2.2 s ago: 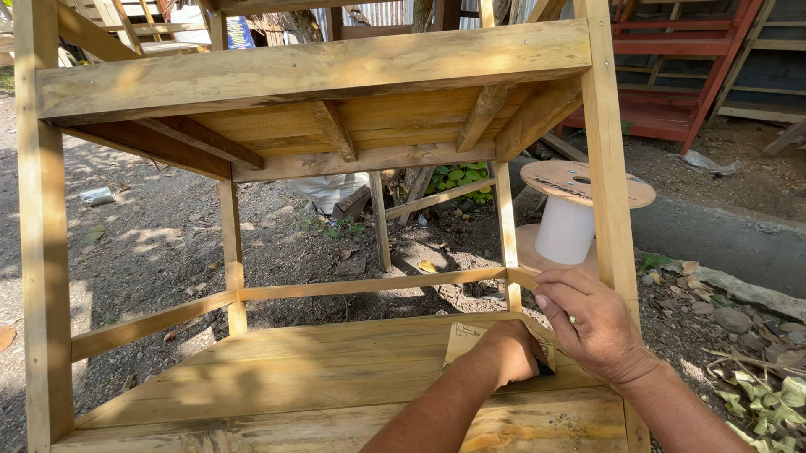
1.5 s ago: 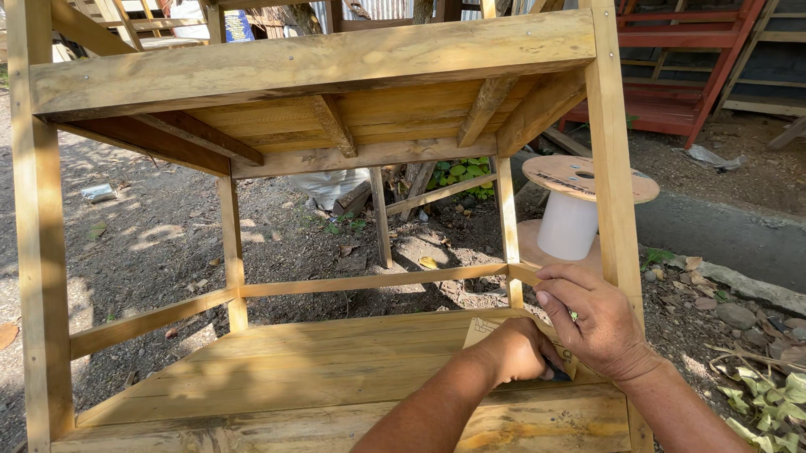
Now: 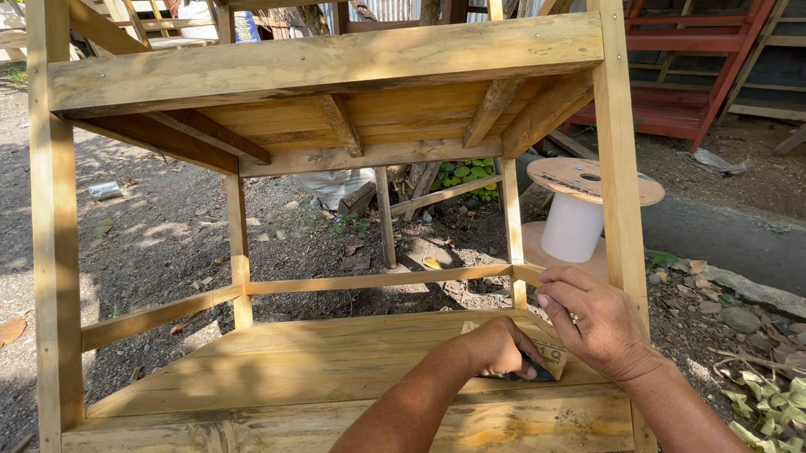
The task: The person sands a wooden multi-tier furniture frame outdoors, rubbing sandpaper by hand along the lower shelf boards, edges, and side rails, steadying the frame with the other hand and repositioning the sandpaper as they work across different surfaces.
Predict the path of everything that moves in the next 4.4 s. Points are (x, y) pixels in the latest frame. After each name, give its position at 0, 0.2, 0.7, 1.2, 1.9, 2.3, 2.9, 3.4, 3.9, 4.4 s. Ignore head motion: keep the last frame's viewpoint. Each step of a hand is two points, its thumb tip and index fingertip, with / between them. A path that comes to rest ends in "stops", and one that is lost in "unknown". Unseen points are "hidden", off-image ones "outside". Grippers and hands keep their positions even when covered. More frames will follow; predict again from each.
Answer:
yellow-backed sandpaper sheet: (523, 342) (478, 337) (482, 335) (479, 339) (469, 358) (434, 352) (478, 363) (410, 364) (220, 389) (297, 377)
left hand: (532, 379)/(547, 364) (513, 356)/(531, 347) (526, 368)/(538, 359) (524, 371)/(534, 355) (502, 378)/(502, 372) (482, 365)/(487, 363) (534, 372)/(512, 368) (457, 370)/(445, 376) (284, 366)/(282, 373) (348, 370)/(337, 378)
right hand: (543, 299)/(542, 294) (543, 297)/(543, 291) (540, 298)/(541, 293) (540, 302)/(541, 296) (539, 305)/(540, 300) (538, 302)/(540, 298) (542, 303)/(545, 301) (511, 311)/(515, 314) (484, 346)/(493, 353) (474, 354)/(482, 361)

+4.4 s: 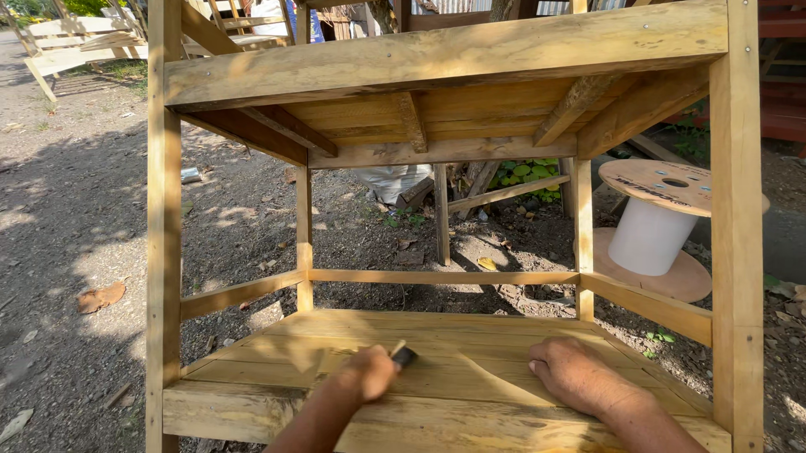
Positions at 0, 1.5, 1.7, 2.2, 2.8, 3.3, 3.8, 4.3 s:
yellow-backed sandpaper sheet: (350, 364) (339, 382) (348, 382) (393, 387) (311, 386) (414, 390) (463, 392) (297, 382)
left hand: (399, 363)/(388, 369) (365, 408)/(364, 417) (379, 414)/(392, 380) (416, 422)/(431, 382) (341, 401)/(349, 381) (434, 425)/(457, 393) (483, 424)/(500, 406) (340, 392)/(339, 381)
right hand: (531, 364)/(539, 371) (526, 358)/(536, 377) (536, 351)/(545, 366) (541, 347)/(549, 365) (548, 338)/(557, 361) (576, 330)/(565, 343) (569, 332)/(559, 348) (567, 331)/(557, 349)

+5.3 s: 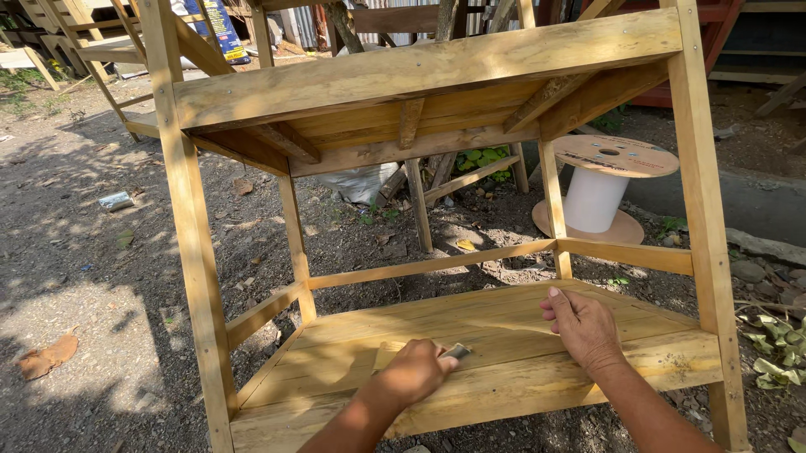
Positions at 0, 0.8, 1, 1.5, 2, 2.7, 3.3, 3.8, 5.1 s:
yellow-backed sandpaper sheet: (409, 356) (406, 357) (363, 373) (508, 348) (501, 360) (577, 352) (582, 356) (575, 357) (561, 358)
left hand: (454, 358)/(436, 367) (438, 364)/(417, 380) (375, 376)/(360, 389) (564, 365)/(559, 352) (526, 398)/(553, 358) (600, 391)/(630, 352) (615, 406)/(633, 353) (604, 402)/(628, 358) (586, 399)/(615, 361)
right hand: (551, 289)/(546, 306) (548, 290)/(546, 308) (554, 289)/(551, 306) (568, 285)/(550, 299) (687, 289)/(664, 293) (733, 286)/(664, 291) (750, 258)/(695, 260) (747, 252)/(695, 255) (731, 250)/(675, 253)

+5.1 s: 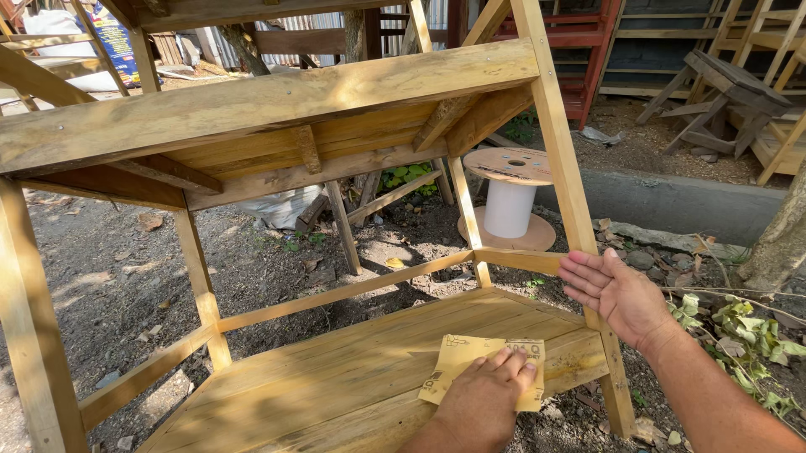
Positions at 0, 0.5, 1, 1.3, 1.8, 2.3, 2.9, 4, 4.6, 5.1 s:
yellow-backed sandpaper sheet: (484, 367) (540, 344) (565, 359) (502, 383) (527, 370) (558, 351) (567, 351) (544, 342) (557, 342) (496, 376)
left hand: (509, 405)/(532, 363) (567, 399)/(593, 370) (599, 413)/(615, 380) (534, 429)/(548, 397) (549, 422)/(563, 395) (584, 406)/(598, 374) (593, 411)/(603, 378) (570, 392)/(585, 356) (583, 392)/(603, 362) (517, 437)/(537, 400)
right hand: (613, 248)/(572, 254) (611, 250)/(571, 259) (612, 250)/(573, 259) (600, 254)/(563, 261) (595, 257)/(561, 261) (595, 256)/(561, 265) (594, 256)/(558, 266) (596, 253)/(561, 263) (597, 252)/(565, 258) (582, 268)/(549, 284)

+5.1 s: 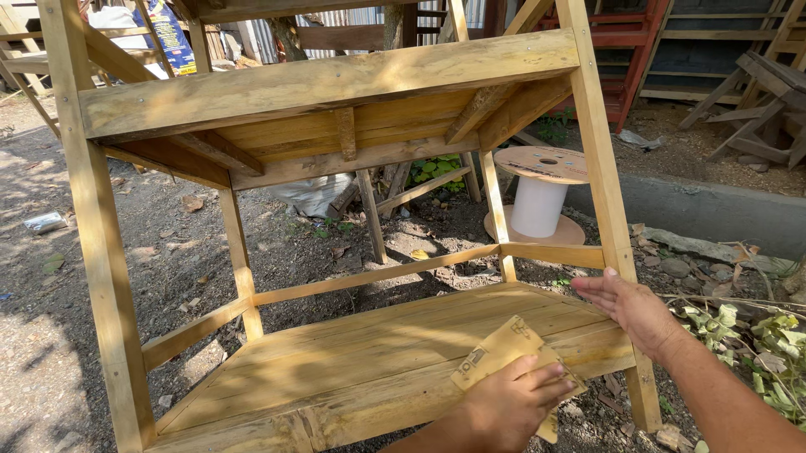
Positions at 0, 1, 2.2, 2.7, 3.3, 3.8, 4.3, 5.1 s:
yellow-backed sandpaper sheet: (516, 367) (532, 370) (442, 393) (449, 382) (494, 362) (505, 362) (483, 361) (445, 369)
left hand: (534, 428)/(557, 394) (552, 433)/(563, 398) (471, 445)/(488, 412) outside/(501, 395) (512, 414)/(532, 375) (528, 414)/(542, 367) (514, 394)/(522, 352) (461, 389)/(473, 354)
right hand: (611, 266)/(576, 281) (612, 271)/(575, 288) (607, 274)/(576, 288) (606, 275)/(578, 289) (599, 275)/(576, 288) (605, 272)/(578, 286) (560, 279)/(541, 299) (502, 318)/(513, 326)

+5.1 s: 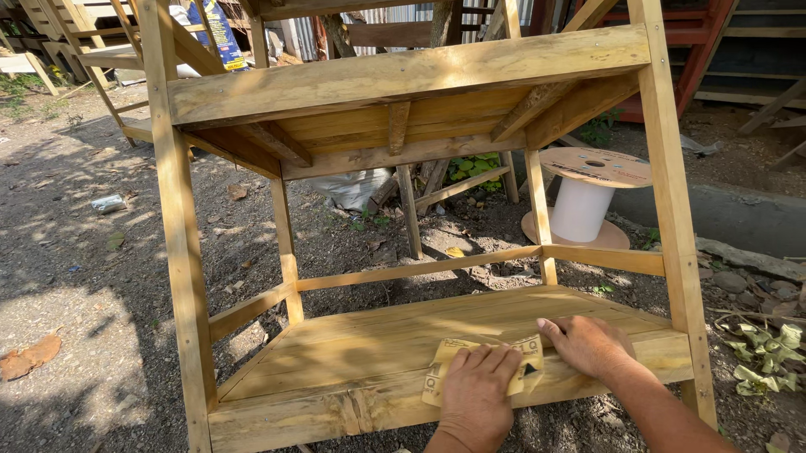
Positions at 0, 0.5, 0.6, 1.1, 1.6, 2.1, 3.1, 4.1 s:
yellow-backed sandpaper sheet: (481, 367) (468, 365) (480, 362) (361, 374) (496, 348) (294, 397) (213, 412) (318, 393)
left hand: (496, 389)/(510, 355) (493, 372)/(492, 369) (504, 375)/(504, 369) (402, 399)/(399, 360) (515, 379)/(527, 334) (341, 384)/(319, 364) (248, 397)/(233, 373) (352, 400)/(351, 366)
right hand: (541, 321)/(551, 330) (539, 320)/(546, 327) (539, 322)/(549, 334) (539, 319)/(552, 328) (537, 317)/(540, 314) (532, 316)/(538, 317) (534, 310)/(542, 312) (534, 307)/(548, 313)

